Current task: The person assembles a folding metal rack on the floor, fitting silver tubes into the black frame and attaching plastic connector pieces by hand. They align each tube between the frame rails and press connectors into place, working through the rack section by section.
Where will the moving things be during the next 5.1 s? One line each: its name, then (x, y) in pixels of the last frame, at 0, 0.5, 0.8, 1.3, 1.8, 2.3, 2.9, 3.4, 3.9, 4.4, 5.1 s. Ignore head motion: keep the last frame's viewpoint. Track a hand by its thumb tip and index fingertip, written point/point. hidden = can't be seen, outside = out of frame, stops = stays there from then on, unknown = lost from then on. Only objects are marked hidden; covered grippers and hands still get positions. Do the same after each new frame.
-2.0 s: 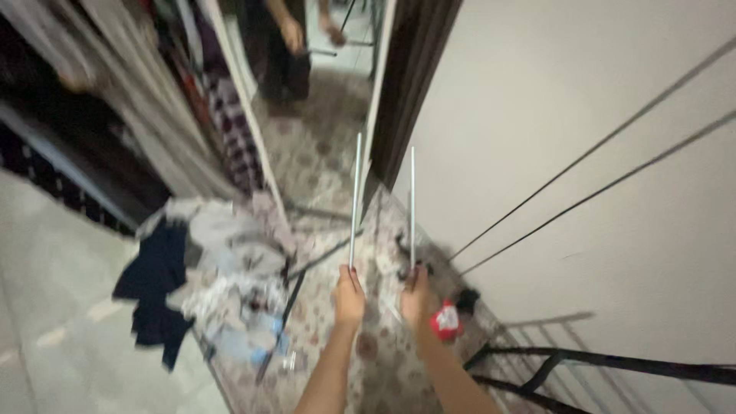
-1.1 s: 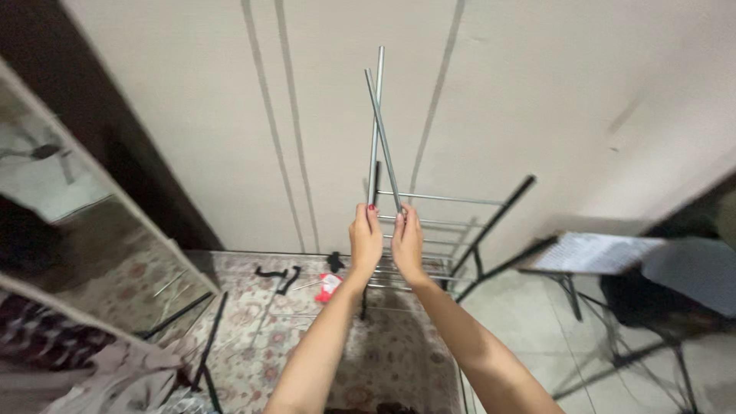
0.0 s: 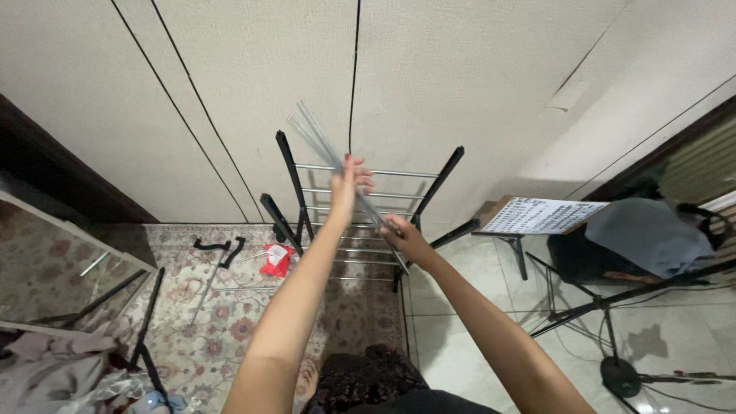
silver metal tube: (353, 197) (329, 198) (346, 193) (394, 245) (386, 231) (375, 225) (374, 220) (368, 234) (357, 256) (353, 251) (349, 241)
silver metal tube: (345, 176) (290, 160) (322, 148) (277, 200) (271, 185) (264, 189) (266, 193) (266, 202) (229, 219) (354, 270) (387, 262)
left hand: (348, 161)/(361, 165) (276, 125)/(290, 141) (326, 173)/(321, 175) (283, 213)/(277, 205) (281, 192)/(277, 186) (273, 193)/(269, 188) (275, 199)/(272, 194) (276, 210)/(274, 201) (232, 224)/(220, 201) (385, 260)/(385, 256) (421, 257)/(410, 258)
right hand: (382, 230)/(379, 223) (358, 233)/(355, 230) (354, 202)/(346, 203) (363, 240)/(355, 231) (354, 227)/(348, 220) (348, 223)/(340, 216) (345, 223)/(337, 216) (337, 230)/(330, 226) (335, 247)/(332, 236) (455, 288)/(457, 292) (454, 260)/(448, 251)

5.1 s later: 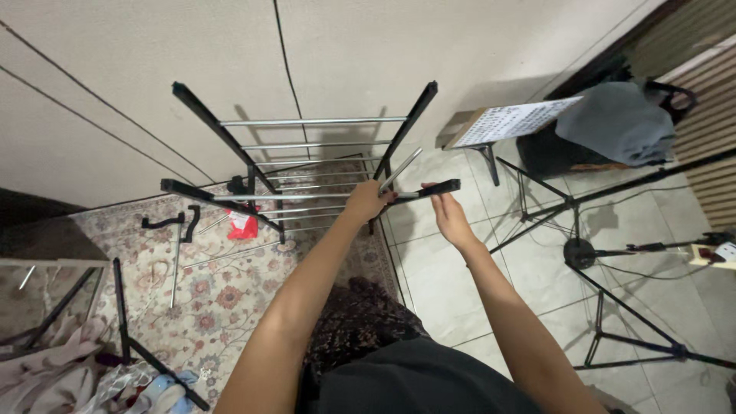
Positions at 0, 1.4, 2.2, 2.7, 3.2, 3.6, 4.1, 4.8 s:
silver metal tube: (362, 207) (358, 206) (358, 205) (356, 208) (357, 218) (364, 272) (308, 284) (359, 279)
left hand: (397, 196)/(386, 198) (395, 183)/(389, 187) (395, 181)/(391, 185) (398, 186)/(389, 190) (401, 199)/(391, 183) (383, 275)/(388, 256) (258, 267)/(272, 273) (265, 274)/(268, 263)
right hand: (433, 196)/(425, 186) (432, 176)/(423, 173) (426, 177)/(418, 173) (428, 185)/(419, 176) (431, 196)/(427, 182) (378, 273)/(372, 258) (337, 288)/(339, 283) (361, 283)/(364, 278)

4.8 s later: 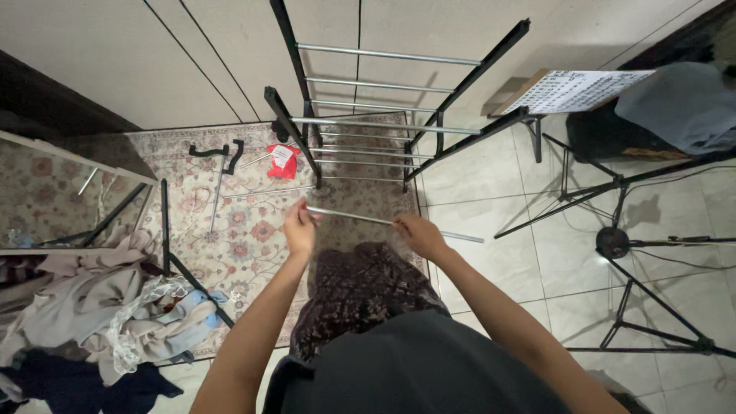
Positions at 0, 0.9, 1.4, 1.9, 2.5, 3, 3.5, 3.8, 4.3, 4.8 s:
silver metal tube: (393, 224) (364, 188) (383, 169) (394, 114) (394, 110) (395, 108) (375, 108) (375, 130) (368, 95) (366, 95)
black rack frame with silver rungs: (371, 117) (371, 117) (371, 117) (371, 117) (377, 105) (380, 105) (372, 129) (372, 129) (368, 113) (365, 110)
left hand: (304, 207)/(307, 198) (289, 173)/(286, 177) (302, 146)/(304, 146) (268, 80)/(256, 63) (282, 72)/(292, 65) (272, 68)/(286, 63) (279, 100)/(258, 92) (416, 131)/(423, 123) (459, 112)/(463, 107) (451, 108)/(474, 102)
right hand: (395, 226)/(398, 224) (397, 194)/(398, 193) (383, 170)/(383, 162) (372, 106)/(372, 101) (376, 103)/(375, 99) (367, 101)/(366, 94) (354, 104)/(352, 96) (448, 116)/(446, 104) (473, 107)/(472, 98) (474, 111)/(472, 100)

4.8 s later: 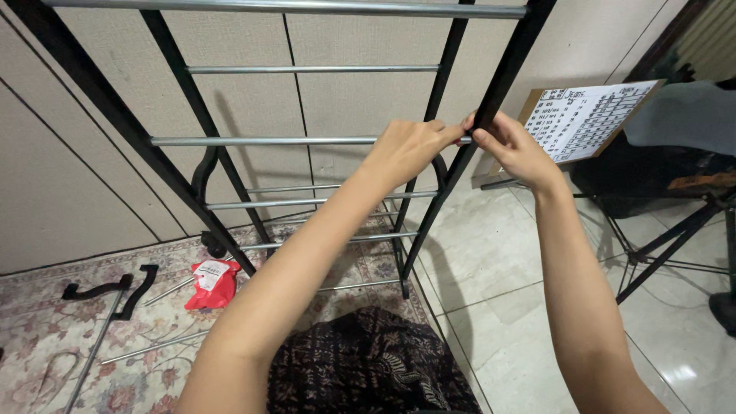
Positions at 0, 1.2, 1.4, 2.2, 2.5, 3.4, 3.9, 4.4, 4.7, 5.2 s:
black rack frame with silver rungs: (316, 170) (323, 169) (329, 168) (330, 163) (326, 164) (327, 162) (338, 166) stops
left hand: (438, 139)/(468, 121) (310, 138)/(317, 112) (14, 75)/(69, 73) (116, 62)/(171, 71) outside (107, 71)/(164, 74) (95, 93)/(115, 97) (336, 232)/(307, 203) (323, 286)/(299, 257) (288, 331)/(245, 302)
right hand: (473, 133)/(465, 124) (506, 116)/(479, 106) (567, 81)/(507, 68) (508, 56)/(467, 49) outside (498, 57)/(454, 48) (517, 78)/(470, 80) (334, 229)/(368, 197) (321, 279)/(337, 230) (291, 323)/(279, 257)

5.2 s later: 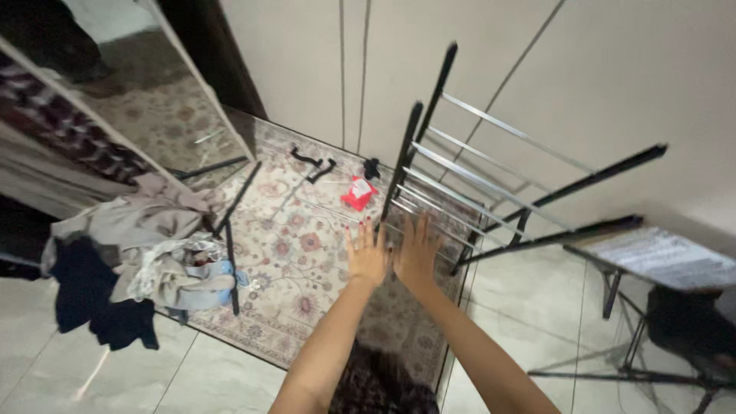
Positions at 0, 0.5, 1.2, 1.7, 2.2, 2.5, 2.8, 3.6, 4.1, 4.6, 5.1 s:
curved black plastic connector: (322, 171) (322, 171) (322, 171) (322, 171) (322, 171) (322, 171) (327, 172) (312, 120) (364, 99) (473, 80) (443, 88)
left hand: (390, 249)/(380, 223) (329, 248)/(316, 218) (307, 204)/(298, 178) (307, 195)/(299, 178) (321, 217)/(320, 217) (327, 216)/(325, 212) (330, 215)/(327, 213) (329, 134)/(328, 139) (379, 99)/(384, 106) (413, 139)/(424, 128) (414, 152)/(419, 135)
right hand: (395, 249)/(409, 218) (340, 246)/(348, 207) (316, 207)/(323, 173) (333, 182)/(341, 167) (345, 199)/(346, 196) (336, 196)/(337, 193) (340, 195)/(337, 188) (326, 153)/(331, 141) (375, 128)/(388, 110) (483, 95)/(474, 98) (448, 98)/(442, 101)

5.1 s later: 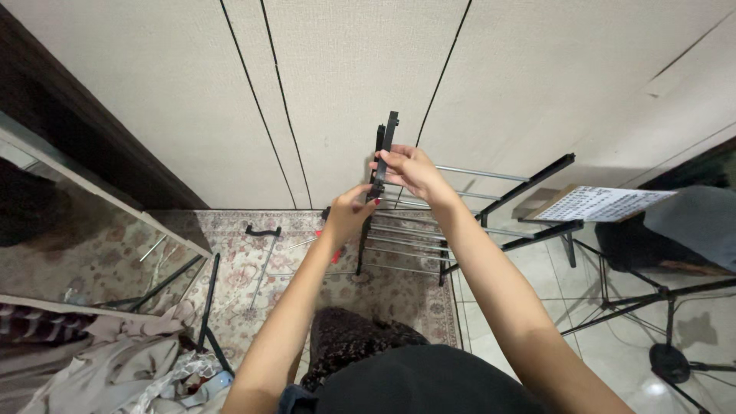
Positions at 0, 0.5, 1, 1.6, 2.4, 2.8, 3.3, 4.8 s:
curved black plastic connector: (385, 153) (375, 155) (370, 153) (369, 154) (377, 164) (376, 173) (389, 180) (416, 174)
left hand: (374, 205)/(371, 188) (363, 203)/(364, 187) (360, 201)/(359, 188) (337, 167)/(338, 150) (378, 155)/(380, 143) (381, 164)/(381, 150) (381, 158)/(384, 146) (394, 155)/(398, 147)
right hand: (386, 151)/(380, 152) (369, 155)/(368, 153) (360, 155)/(364, 149) (358, 153)/(371, 138) (372, 135)/(383, 127) (374, 142)/(384, 134) (396, 125)/(393, 127) (415, 122)/(404, 133)

